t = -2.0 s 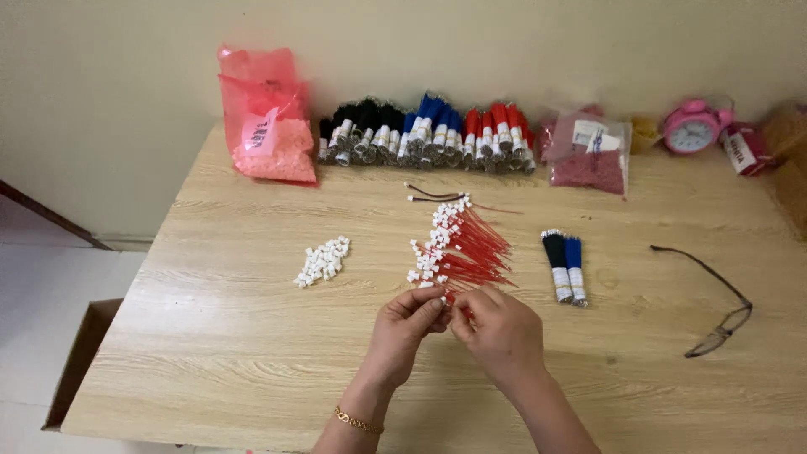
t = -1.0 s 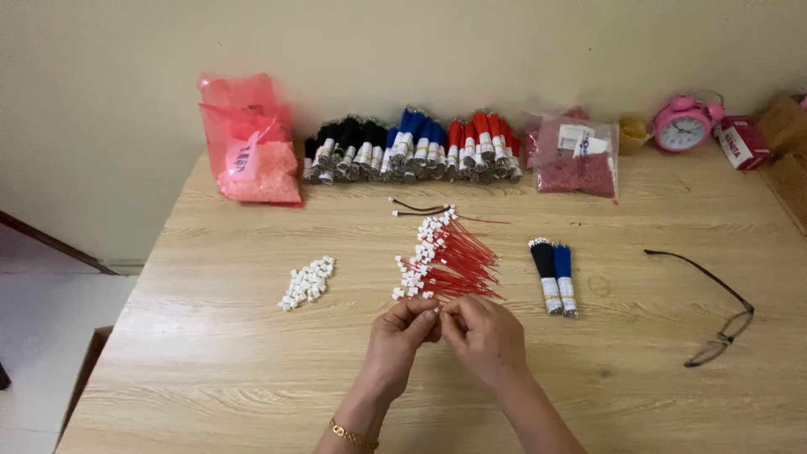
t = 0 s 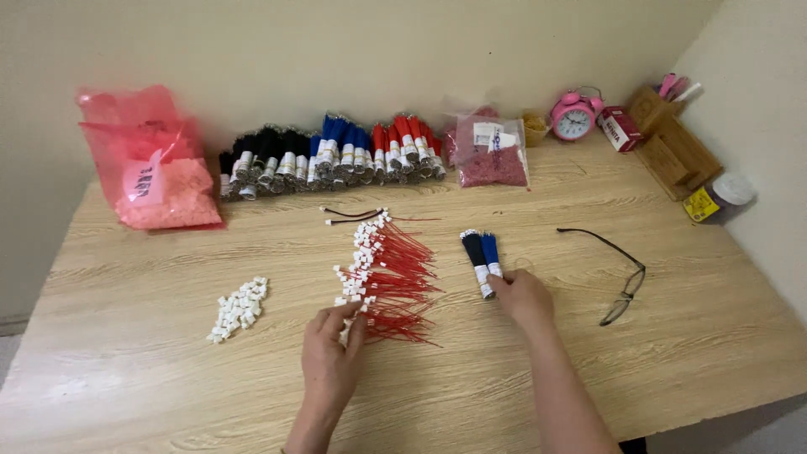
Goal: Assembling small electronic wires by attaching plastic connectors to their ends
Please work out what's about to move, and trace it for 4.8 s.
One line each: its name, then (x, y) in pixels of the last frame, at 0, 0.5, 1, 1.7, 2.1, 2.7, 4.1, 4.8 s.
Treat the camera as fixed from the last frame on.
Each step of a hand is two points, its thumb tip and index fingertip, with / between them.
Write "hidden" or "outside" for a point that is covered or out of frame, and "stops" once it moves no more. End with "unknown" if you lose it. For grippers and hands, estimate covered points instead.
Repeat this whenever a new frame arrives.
bundle of blue wires: (492, 256) (445, 289) (388, 370) (386, 375) (372, 371) (365, 362) (361, 386) (364, 390)
white paper wrapper: (496, 270) (464, 301) (392, 358) (393, 362) (375, 361) (368, 347) stops
yellow rubber band: hidden hidden (398, 348) (398, 351) (385, 350) (373, 338) stops
left hand: (361, 320)/(360, 304) (426, 362)/(431, 337) (399, 378)/(405, 351) (397, 381)/(406, 353) (386, 375)/(396, 364) (371, 362)/(374, 382) (366, 355)/(373, 353) (367, 359)/(379, 358)
right hand: (489, 275)/(503, 283) (461, 312)/(466, 296) (406, 356)/(409, 346) (411, 362)/(412, 363) (392, 362)/(396, 359) (416, 345)/(416, 349) (386, 349)/(391, 347) (386, 351)/(387, 352)

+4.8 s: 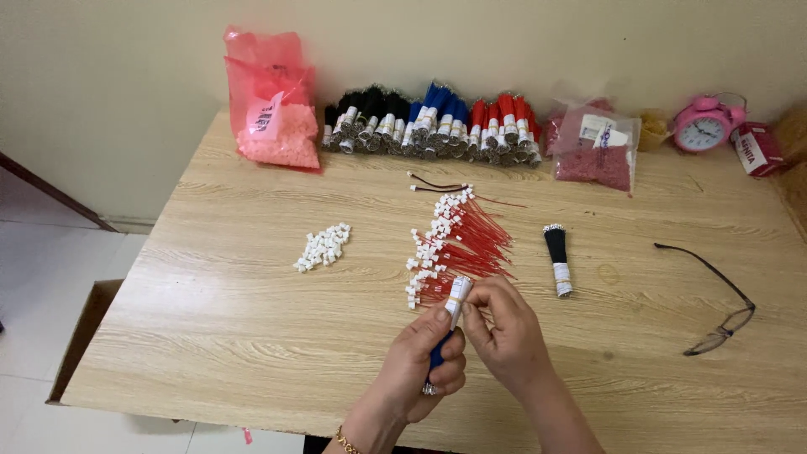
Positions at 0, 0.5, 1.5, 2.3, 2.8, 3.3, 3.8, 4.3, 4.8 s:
bundle of blue wires: (444, 334) (446, 334) (428, 307) (433, 312) (417, 304) (432, 308) (455, 330) (462, 335) (460, 345)
white paper wrapper: (456, 298) (459, 296) (438, 284) (441, 294) (428, 286) (441, 289) (469, 316) (475, 314) (484, 326)
yellow rubber band: (458, 298) (460, 298) (439, 283) (463, 283) (447, 288) (521, 283) (579, 278) (625, 275) (631, 276)
left hand: (449, 309)/(459, 312) (451, 309)/(457, 315) (438, 305)/(430, 269) (439, 313)/(445, 296) (428, 304)/(428, 284) (433, 307)/(441, 290) (465, 337)/(469, 312) (460, 334)/(472, 305) (469, 338)/(488, 300)
right hand: (468, 307)/(469, 309) (469, 305)/(471, 307) (455, 329)/(457, 303) (477, 289)/(476, 290) (468, 314)/(468, 310) (453, 317)/(442, 296) (493, 290)/(493, 302) (619, 278)/(619, 272) (495, 333)/(484, 312)

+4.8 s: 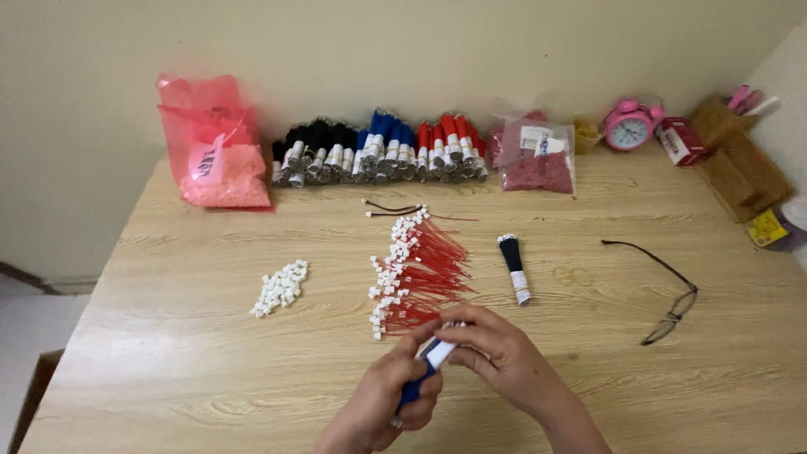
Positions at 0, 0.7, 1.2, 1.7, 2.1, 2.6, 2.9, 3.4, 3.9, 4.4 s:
bundle of blue wires: (420, 372) (465, 400) (475, 428) (436, 377) (471, 387) (432, 373) (436, 368) (428, 369) (409, 372) (413, 368)
white paper wrapper: (440, 349) (480, 394) (504, 381) (434, 335) (481, 349) (621, 342) hidden hidden hidden hidden
left hand: (427, 364)/(444, 321) (452, 417)/(467, 344) outside/(477, 380) (430, 405)/(433, 334) (450, 411)/(466, 360) (419, 389)/(435, 367) (426, 382)/(438, 368) (434, 397)/(432, 347) (376, 314)/(372, 294) (371, 312)/(372, 302)
right hand: (451, 355)/(437, 336) (484, 372)/(486, 374) (551, 374)/(546, 374) unknown

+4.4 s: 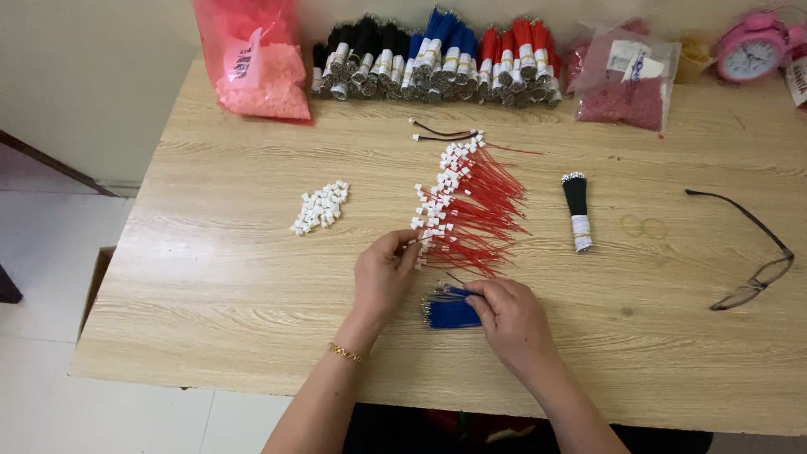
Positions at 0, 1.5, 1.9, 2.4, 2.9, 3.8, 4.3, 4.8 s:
dark-framed eyeglasses: (765, 269) (772, 277) (748, 271) (748, 274) stops
red wire with white connector: hidden (424, 250) (400, 251) (393, 241) (391, 257) (402, 261) (445, 267) (463, 284)
single blue wire: (459, 281) (462, 282) (462, 282) (462, 282) (462, 282) (461, 286) (476, 275) (479, 290)
left hand: (418, 246)/(420, 236) (407, 258)/(414, 247) (382, 263)/(385, 251) (371, 249)/(368, 238) (365, 257)/(364, 247) (382, 264)/(383, 257) (430, 274)/(432, 264) (458, 288)/(458, 295)
right hand: (468, 300)/(468, 287) (737, 308)/(778, 310) (752, 316)/(773, 310) (759, 317)/(780, 322) (685, 295)/(684, 292) (470, 292)/(475, 290) (487, 284)/(481, 274) (480, 293)/(477, 296)

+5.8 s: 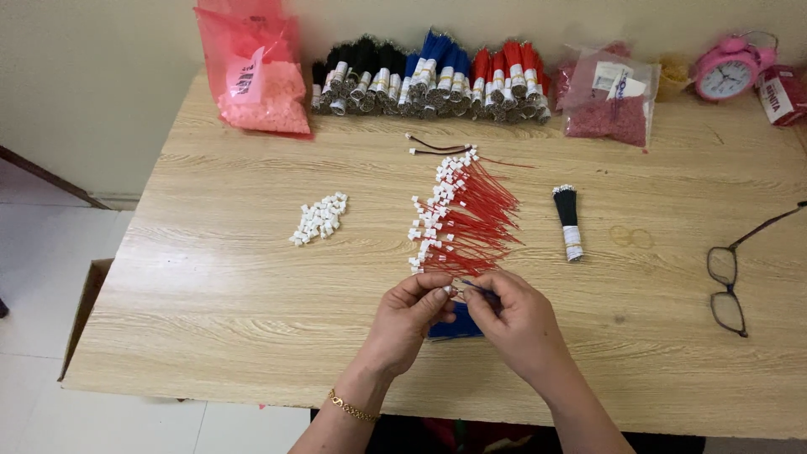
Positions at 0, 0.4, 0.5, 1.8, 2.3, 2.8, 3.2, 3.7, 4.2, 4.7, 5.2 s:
bundle of blue wires: (456, 324) (456, 324) (456, 324) (456, 324) (456, 324) (456, 324) (456, 324) (456, 324) (464, 313) (591, 311) (608, 318)
red wire with white connector: (451, 291) (453, 291) (454, 292) (454, 293) (453, 295) (454, 297) (458, 298) (457, 296) (381, 304) (388, 312) (400, 314)
single blue wire: (477, 288) (477, 289) (477, 289) (473, 292) (473, 293) (473, 297) (471, 297) (463, 298) (386, 307) (390, 313) (402, 315)
left hand: (444, 294)/(448, 282) (446, 295)/(449, 284) (447, 296)/(450, 284) (446, 297)/(451, 284) (446, 299)/(451, 289) (447, 302)/(450, 290) (451, 302)/(454, 291) (433, 293)/(436, 283) (342, 293)/(347, 284) (351, 298)/(355, 289) (390, 300)/(395, 285)
right hand: (469, 294)/(468, 292) (469, 295)/(466, 291) (471, 296)/(470, 292) (468, 298)/(473, 296) (468, 300)/(470, 296) (470, 303)/(474, 299) (470, 305)/(476, 303) (480, 289)/(474, 289) (445, 332)/(449, 303) (577, 319)/(589, 297) (734, 322)/(782, 334)

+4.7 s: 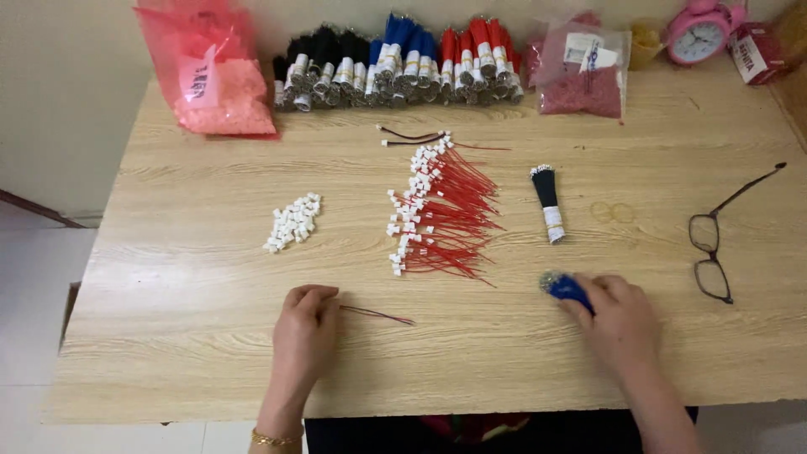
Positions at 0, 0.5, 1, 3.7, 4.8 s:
bundle of blue wires: (577, 294) (596, 298) stops
dark-framed eyeglasses: (710, 250) (735, 252) (719, 242) hidden hidden
left hand: (333, 304)/(336, 293) (371, 304)/(375, 287) (377, 320)/(382, 304) (280, 354)/(330, 404) (392, 232)/(397, 221)
right hand: (565, 304)/(575, 279) (720, 293)/(767, 301) (696, 276)/(729, 285) (581, 383)/(593, 373) (496, 333)/(491, 323)

